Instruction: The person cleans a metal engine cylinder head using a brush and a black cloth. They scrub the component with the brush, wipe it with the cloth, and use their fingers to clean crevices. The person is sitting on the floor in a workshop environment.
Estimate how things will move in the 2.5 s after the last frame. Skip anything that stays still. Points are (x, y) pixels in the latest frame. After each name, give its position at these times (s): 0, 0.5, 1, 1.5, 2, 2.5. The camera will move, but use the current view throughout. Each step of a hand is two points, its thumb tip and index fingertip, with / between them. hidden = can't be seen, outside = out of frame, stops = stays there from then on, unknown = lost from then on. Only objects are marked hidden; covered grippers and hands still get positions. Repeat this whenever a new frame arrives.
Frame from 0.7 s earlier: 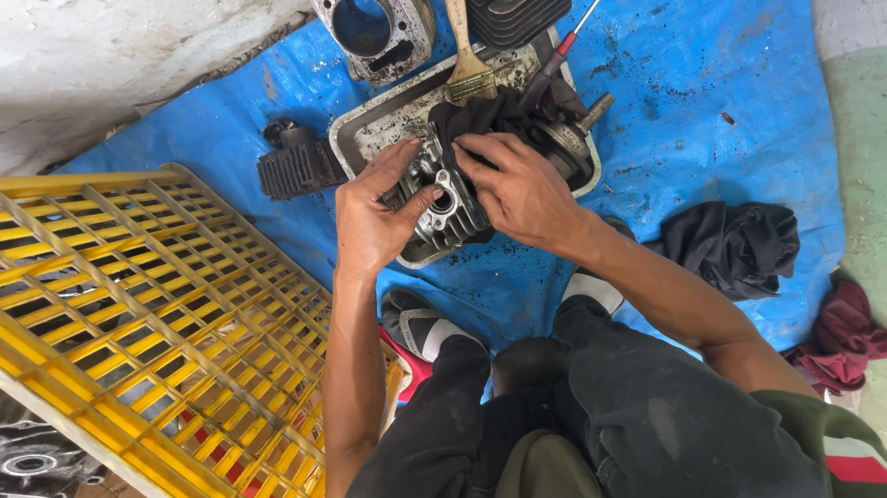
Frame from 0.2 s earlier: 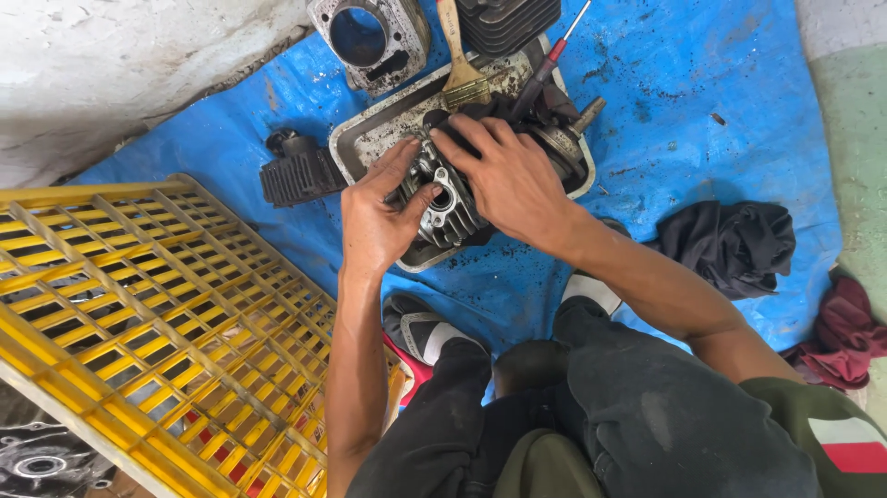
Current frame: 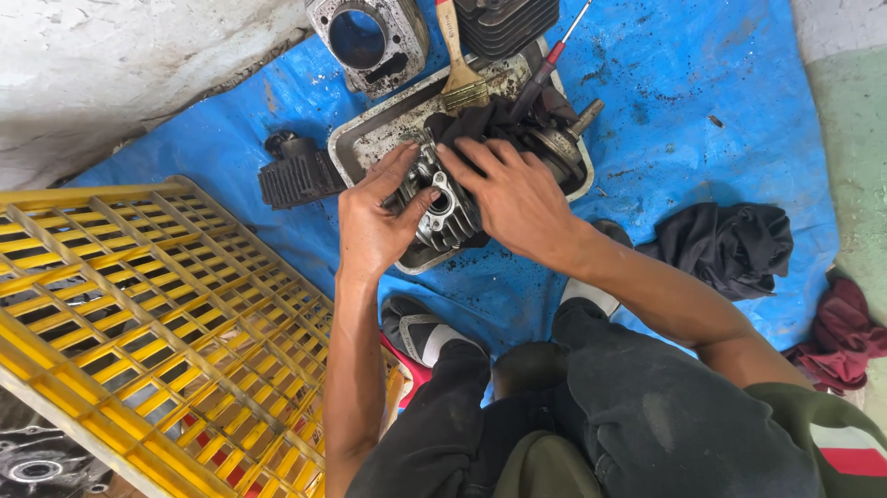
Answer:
black wiping cloth: (480, 131) (483, 148) (486, 149) (488, 149) (486, 149) (471, 141)
right hand: (481, 195)/(443, 147) (496, 215)/(461, 193) (497, 212)/(468, 202) (491, 210)/(470, 200) (496, 209)/(471, 198) (461, 181)/(438, 148)

